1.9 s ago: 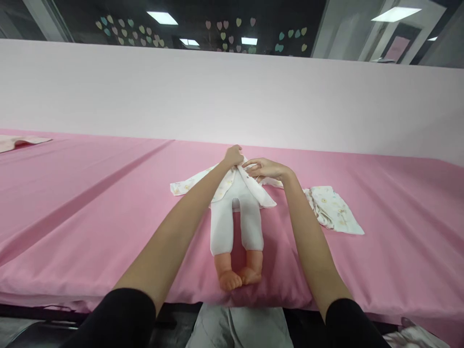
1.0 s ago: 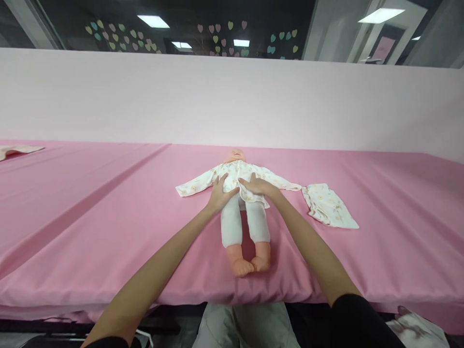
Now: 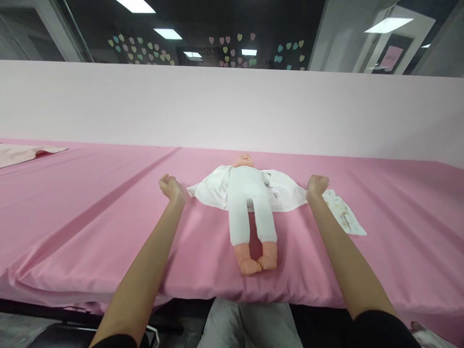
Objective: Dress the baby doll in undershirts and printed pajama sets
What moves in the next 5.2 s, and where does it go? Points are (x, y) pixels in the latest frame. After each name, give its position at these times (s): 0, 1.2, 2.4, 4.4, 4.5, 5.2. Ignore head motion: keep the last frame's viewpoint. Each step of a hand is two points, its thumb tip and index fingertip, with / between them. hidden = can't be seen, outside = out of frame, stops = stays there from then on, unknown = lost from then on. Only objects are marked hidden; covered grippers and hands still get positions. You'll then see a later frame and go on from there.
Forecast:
baby doll with white body: (249, 195) (248, 192) (247, 188) hidden hidden (264, 217)
white printed pajama pants: (343, 213) (343, 213) (329, 202) (289, 199) (269, 205) (264, 205)
right hand: (309, 177)/(312, 173) (256, 195)/(260, 190) (331, 192)/(332, 184) unknown

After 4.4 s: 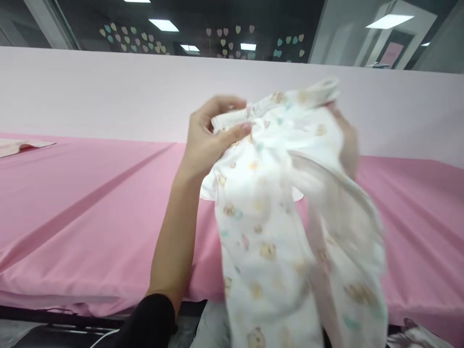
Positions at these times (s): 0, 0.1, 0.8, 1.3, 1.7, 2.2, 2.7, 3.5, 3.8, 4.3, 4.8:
white printed pajama pants: (283, 198) (254, 207) (245, 206) (244, 203) (243, 205) (245, 205) (247, 201) (243, 195) (253, 187) (254, 186) (260, 176)
left hand: (243, 122)/(241, 110) (244, 146)/(243, 138) (248, 150)/(246, 154) (234, 152)/(234, 154) (240, 152)/(246, 151) (245, 167)/(244, 169) (245, 175)/(245, 172) (240, 140)/(238, 150) (246, 164)/(245, 157) (245, 143)/(248, 146) (245, 143)/(254, 152)

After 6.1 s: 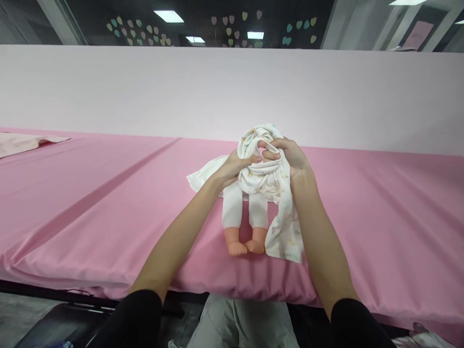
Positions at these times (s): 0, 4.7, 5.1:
white printed pajama pants: (267, 174) (256, 207) (255, 210)
left hand: (262, 158)/(263, 147) (257, 198)/(256, 188) (254, 194)/(249, 190)
right hand: (264, 143)/(261, 143) (246, 175)/(248, 177) (258, 196)/(255, 192)

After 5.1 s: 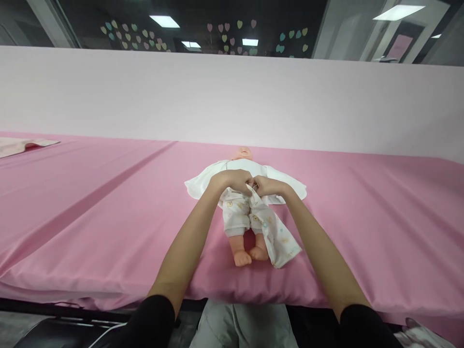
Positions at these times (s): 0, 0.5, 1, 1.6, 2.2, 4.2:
left hand: (252, 197)/(248, 193) (264, 192)/(253, 193) (264, 220)/(292, 192) (251, 186)/(264, 181) (253, 183)/(265, 178) (270, 193)/(275, 187)
right hand: (256, 199)/(253, 195) (255, 199)/(256, 198) (258, 198)/(262, 195) (255, 204)/(255, 197) (258, 205)/(256, 194) (263, 194)/(259, 186)

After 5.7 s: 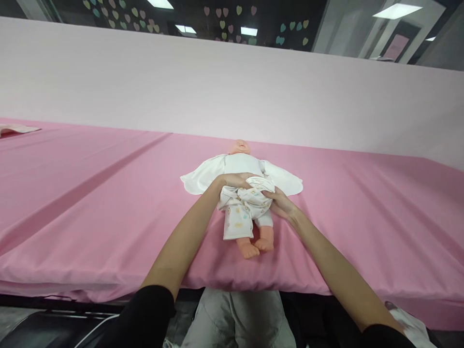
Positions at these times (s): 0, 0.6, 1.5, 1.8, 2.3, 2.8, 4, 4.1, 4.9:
left hand: (256, 193)/(271, 179) (243, 180)/(246, 178) (243, 184)/(258, 185) (244, 178)/(258, 178) (248, 181)/(270, 169) (246, 173)/(269, 158) (252, 184)/(264, 172) (249, 188)/(261, 177) (269, 185)/(274, 179)
right hand: (262, 193)/(257, 182) (272, 220)/(258, 205) (265, 183)/(268, 164) (264, 186)/(265, 167) (252, 186)/(258, 168) (252, 191)/(262, 179) (259, 195)/(272, 186) (262, 193)/(275, 184) (272, 188)/(278, 179)

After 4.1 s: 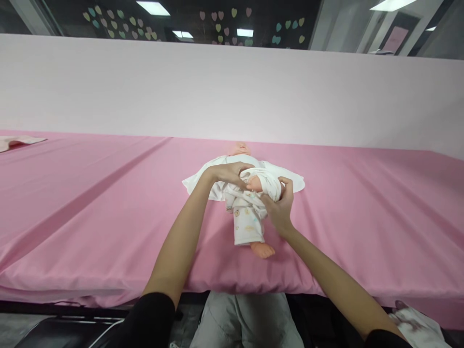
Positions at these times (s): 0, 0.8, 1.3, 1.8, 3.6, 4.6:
white printed pajama pants: (250, 201) (253, 206) (252, 205) (255, 203) (261, 214) (256, 208)
left hand: (249, 190)/(261, 178) (269, 186)/(274, 180) (264, 189)/(268, 183) (266, 185)/(266, 182) (282, 190)/(274, 203) (257, 181)/(249, 183)
right hand: (262, 194)/(275, 184) (273, 189)/(278, 180) (275, 187)/(275, 175) (281, 183)/(277, 174) (270, 191)/(270, 185) (258, 178)/(258, 175)

